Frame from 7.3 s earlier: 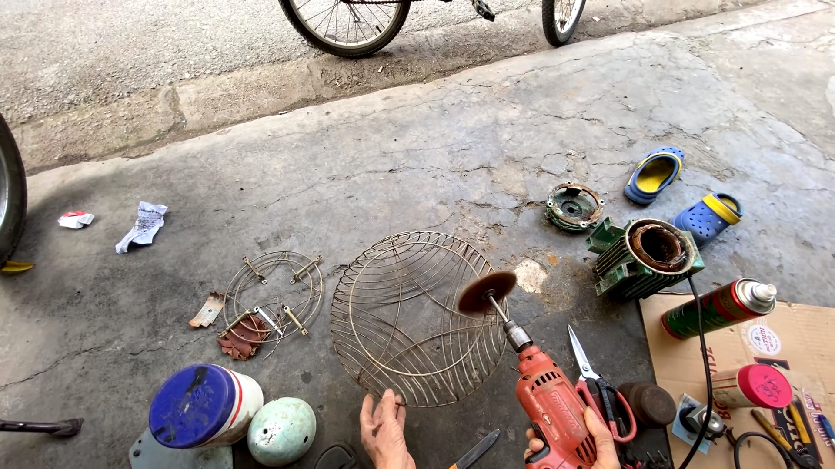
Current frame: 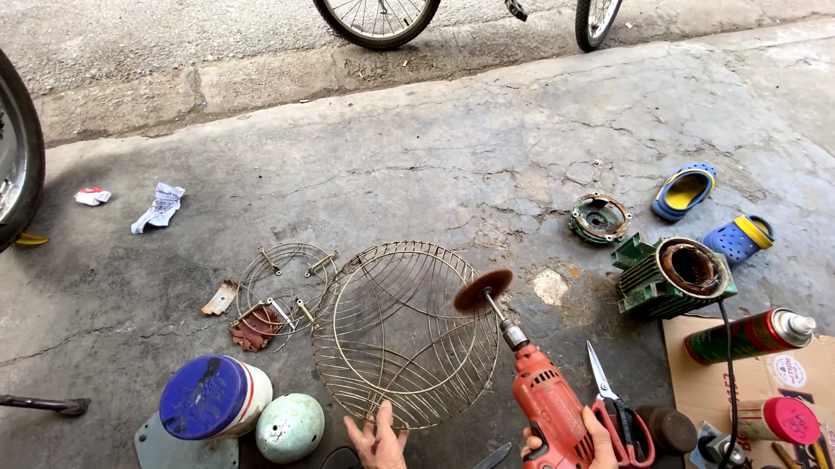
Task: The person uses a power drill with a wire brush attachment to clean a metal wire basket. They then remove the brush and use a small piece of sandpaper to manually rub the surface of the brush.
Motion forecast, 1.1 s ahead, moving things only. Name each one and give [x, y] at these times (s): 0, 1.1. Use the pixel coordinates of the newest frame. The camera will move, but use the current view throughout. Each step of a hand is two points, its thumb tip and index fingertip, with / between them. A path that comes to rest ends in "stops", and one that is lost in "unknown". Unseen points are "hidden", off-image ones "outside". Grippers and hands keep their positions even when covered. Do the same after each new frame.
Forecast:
round wire basket (fan guard): [407, 335] [386, 325]
left hand: [383, 402]/[342, 422] [371, 391]/[354, 410]

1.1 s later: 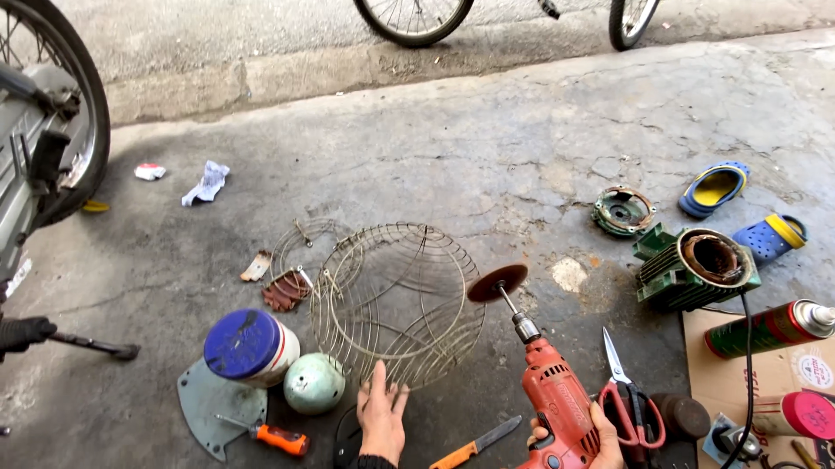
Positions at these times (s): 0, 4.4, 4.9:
round wire basket (fan guard): [398, 307] [418, 325] [471, 336]
left hand: [381, 367]/[364, 386] [497, 366]/[476, 329] [412, 395]/[432, 390]

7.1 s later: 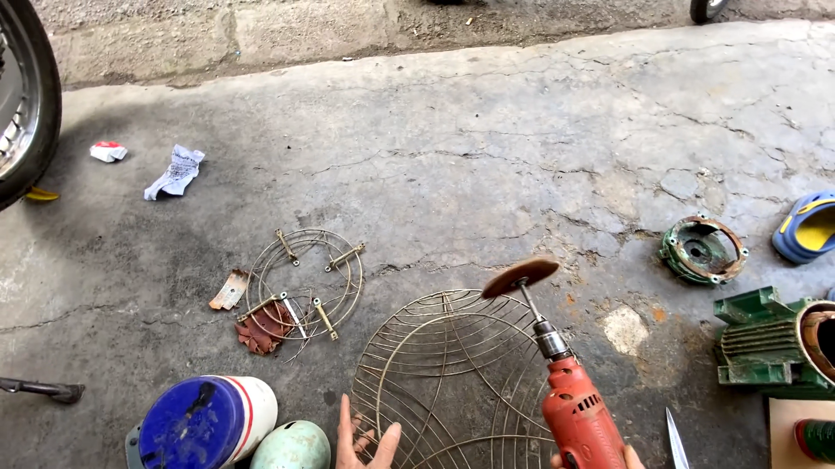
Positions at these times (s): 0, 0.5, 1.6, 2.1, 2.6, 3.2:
red power drill with sanding disc: hidden [572, 409] [547, 398] [539, 393] stops
left hand: [396, 419]/[341, 398] [381, 405]/[337, 381] [380, 394]/[341, 361] [381, 395]/[340, 363] stops

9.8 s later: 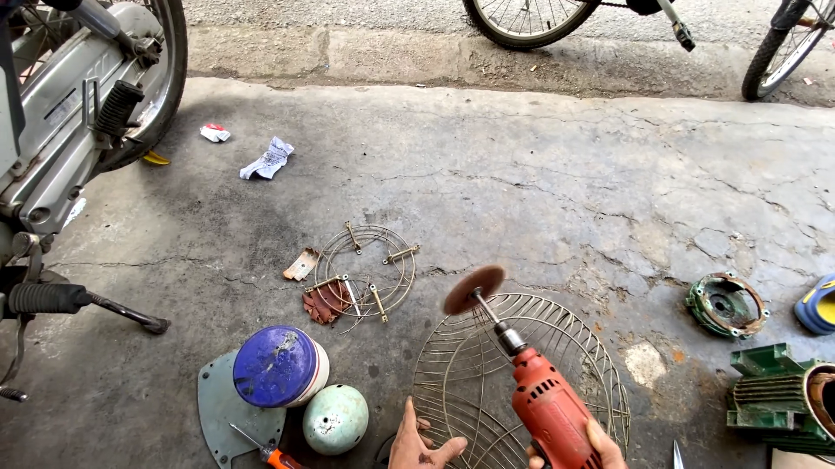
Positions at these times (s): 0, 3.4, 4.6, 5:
red power drill with sanding disc: [543, 390] hidden [563, 397] [525, 391]

